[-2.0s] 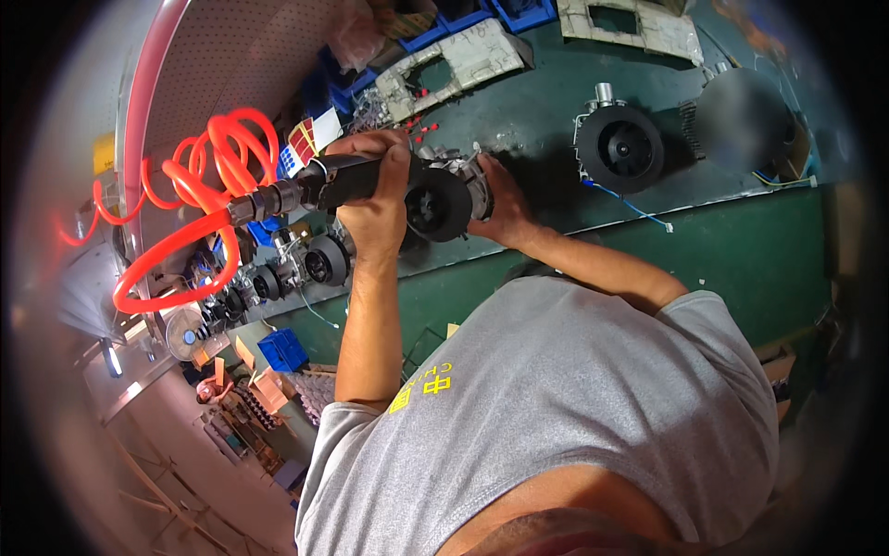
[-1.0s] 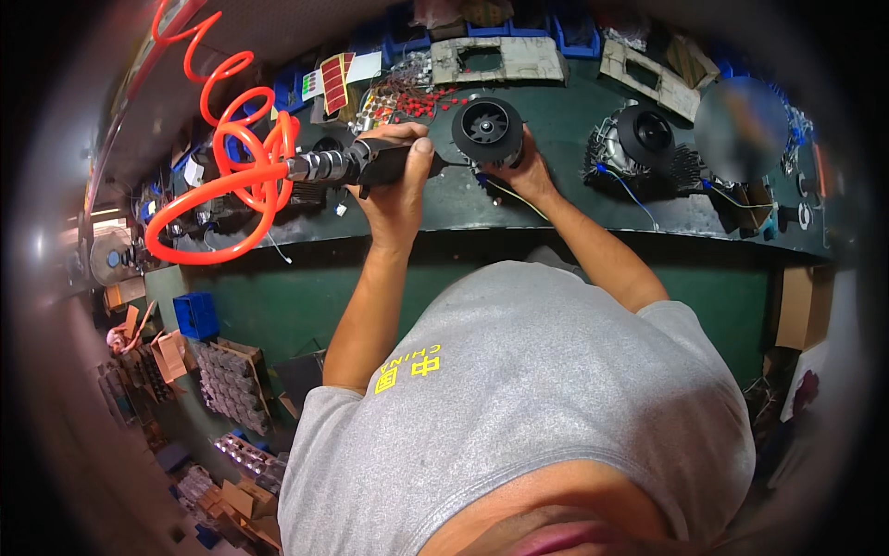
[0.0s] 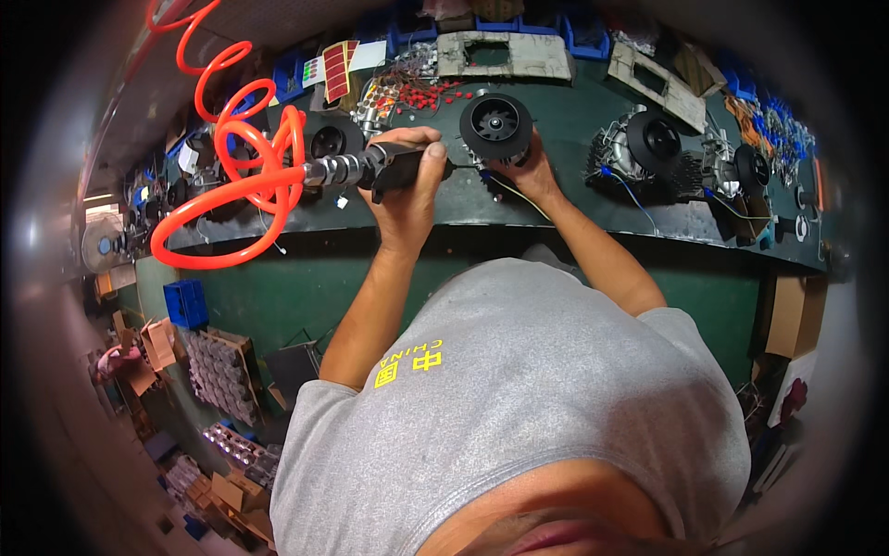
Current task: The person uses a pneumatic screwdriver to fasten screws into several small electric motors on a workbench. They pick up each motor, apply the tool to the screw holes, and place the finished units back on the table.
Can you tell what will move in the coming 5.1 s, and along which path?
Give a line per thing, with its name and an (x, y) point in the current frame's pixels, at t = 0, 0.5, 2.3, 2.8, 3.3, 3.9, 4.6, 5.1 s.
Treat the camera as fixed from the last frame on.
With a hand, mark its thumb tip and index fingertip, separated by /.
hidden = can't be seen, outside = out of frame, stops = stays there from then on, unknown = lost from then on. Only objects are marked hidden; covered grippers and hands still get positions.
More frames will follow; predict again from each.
black pneumatic screwdriver with orange coiled hose: (382, 167) (446, 117) (456, 157) (390, 187) (400, 187) (411, 159) (424, 145) (426, 145)
metal motor with black round fan: (496, 132) (505, 134) (510, 119) (494, 131) stops
left hand: (443, 147)/(424, 134) (494, 132)/(485, 124) (489, 163)/(469, 147) (439, 151)/(428, 148) (444, 148)/(428, 145) (469, 138)/(453, 125) (479, 136)/(470, 138) (483, 128)/(467, 116)

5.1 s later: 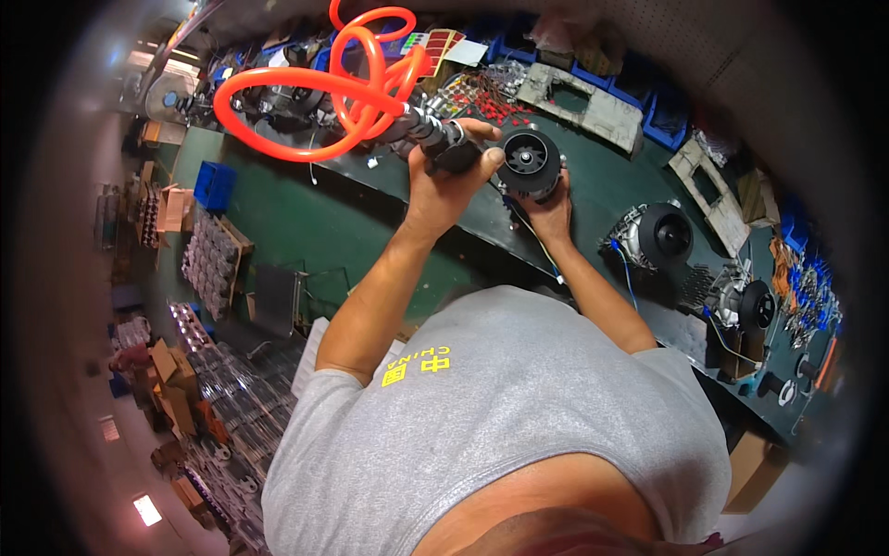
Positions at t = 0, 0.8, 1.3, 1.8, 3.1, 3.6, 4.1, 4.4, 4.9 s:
black pneumatic screwdriver with orange coiled hose: (447, 145) (363, 50) (365, 51) (360, 51) (377, 58) (271, 54) (299, 92) (328, 86) (341, 86)
left hand: (500, 151)/(491, 135) (400, 58)/(396, 52) (403, 58)/(400, 53) (400, 57)/(398, 52) (413, 70)/(409, 64) (308, 56)/(307, 49) (325, 95)/(322, 88) (342, 106)/(348, 91) (359, 105)/(351, 97)
right hand: (515, 188)/(551, 163) (437, 167)/(473, 147) (412, 153)/(458, 128) (414, 154)/(456, 128) (411, 153)/(452, 127) (418, 154)/(470, 133) (415, 151)/(463, 135) (414, 148)/(453, 130) (419, 155)/(469, 141)

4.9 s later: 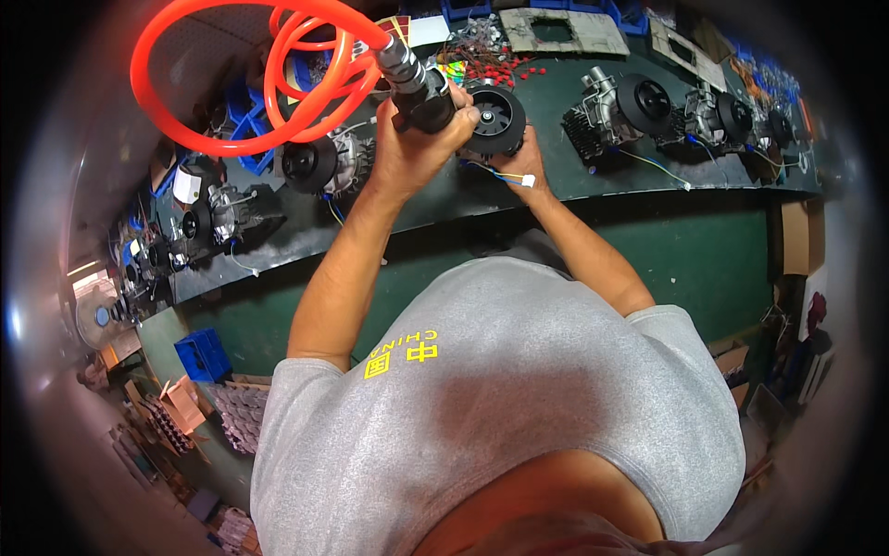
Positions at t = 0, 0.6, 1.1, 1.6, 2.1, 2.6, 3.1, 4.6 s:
black pneumatic screwdriver with orange coiled hose: (424, 97) (427, 99) outside outside outside (435, 34) (444, 144) (528, 130)
metal motor with black round fan: (493, 125) (490, 122) (483, 90) (488, 79) (480, 78) (484, 107) (482, 123) (474, 112)
left hand: (474, 112)/(461, 105) (474, 114)/(462, 107) (482, 11)/outside outside outside (490, 54)/(477, 43) (519, 140)/(496, 112) (568, 145)/(566, 120)
right hand: (480, 155)/(519, 113) (481, 147)/(509, 115) (484, 111)/(498, 90) (485, 97)/(491, 91) (481, 96)/(489, 88) (482, 138)/(504, 94) (482, 160)/(519, 113) (477, 159)/(511, 113)

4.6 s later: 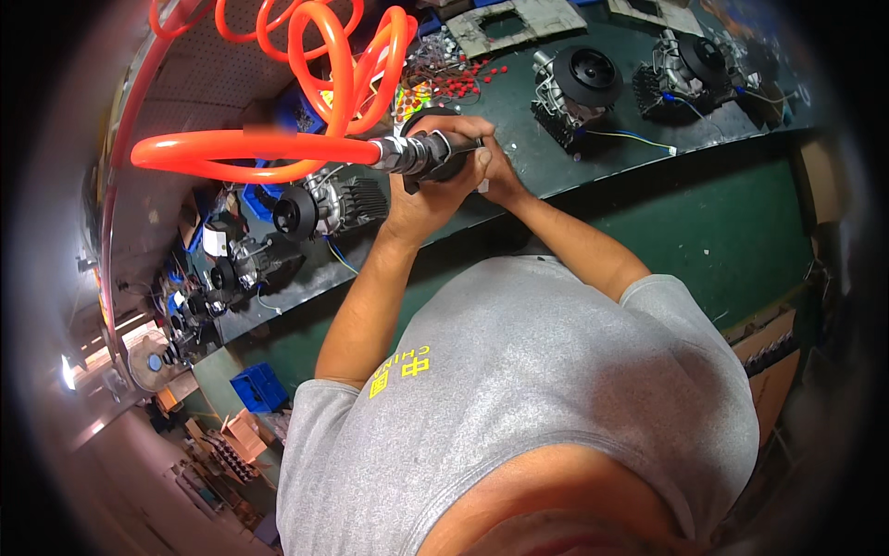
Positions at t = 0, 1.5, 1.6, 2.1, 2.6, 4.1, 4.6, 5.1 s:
black pneumatic screwdriver with orange coiled hose: (438, 153) (307, 109) (291, 114) (292, 127) (286, 134) (335, 84) (214, 191) (210, 204)
metal motor with black round fan: (438, 132) (446, 158) (437, 147) (441, 145) (431, 148) (447, 143) stops
left hand: (486, 153)/(472, 131) (345, 138)/(335, 119) (324, 125)/(320, 111) (321, 112)/(316, 107) (314, 116)/(309, 112) (370, 88)/(364, 80) (247, 162)/(239, 156) (237, 178)/(231, 173)
right hand: (451, 176)/(476, 122) (457, 173)/(465, 128) (459, 173)/(464, 132) (465, 174)/(468, 140) (459, 169)/(462, 141) (465, 169)/(471, 135) (512, 224)/(520, 212) (352, 218)/(366, 178)

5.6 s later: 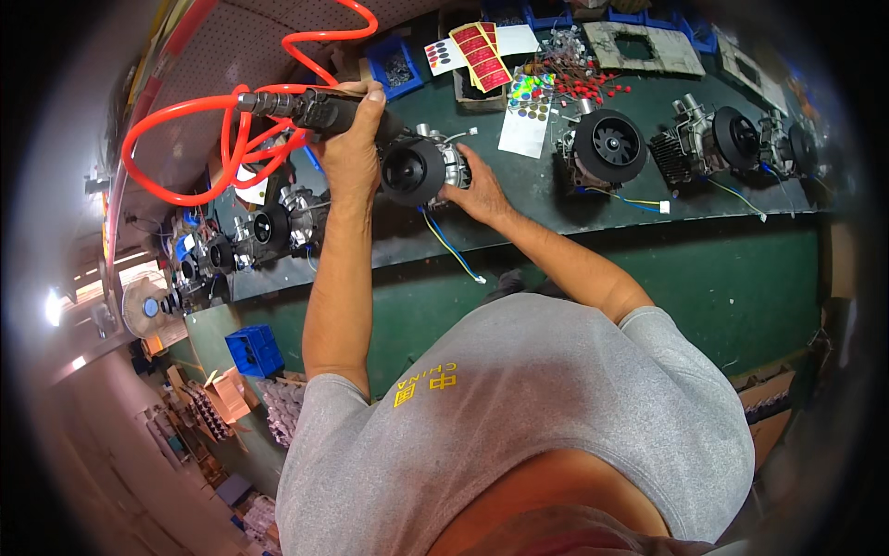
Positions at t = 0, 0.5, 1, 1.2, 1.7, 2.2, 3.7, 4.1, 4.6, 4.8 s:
black pneumatic screwdriver with orange coiled hose: (325, 111) (352, 104) (355, 101) (352, 98) (266, 167) (291, 216) (338, 201) (333, 202) (326, 204) (312, 208)
left hand: (380, 95)/(370, 86) (413, 99)/(396, 91) (413, 98)/(398, 91) (411, 97)/(399, 89) (320, 142)/(308, 133) (332, 194)/(319, 186) (378, 196)/(366, 182) (375, 191)/(359, 184) (372, 190)/(354, 186) (362, 190)/(344, 187)

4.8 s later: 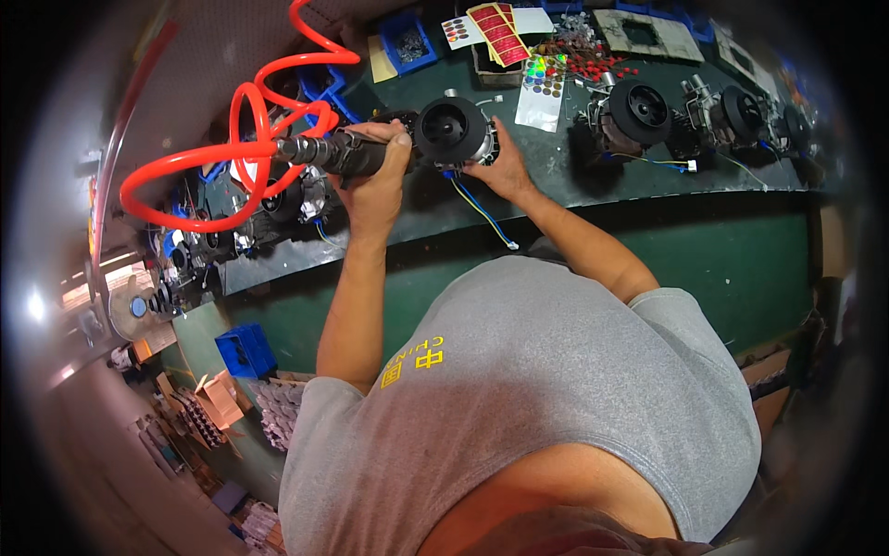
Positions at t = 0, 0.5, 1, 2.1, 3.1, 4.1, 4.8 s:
black pneumatic screwdriver with orange coiled hose: (350, 153) (350, 175) (406, 165) (433, 137) (460, 115) (309, 92) (398, 47)
metal motor with black round fan: (456, 135) (454, 133) hidden (459, 131) (473, 141) (483, 132) (490, 136)
left hand: (408, 136)/(389, 130) (408, 153)/(386, 138) (468, 144)/(442, 126) (491, 127)/(471, 112) (497, 122)/(485, 110) (343, 80)/(341, 76) (419, 72)/(411, 61)

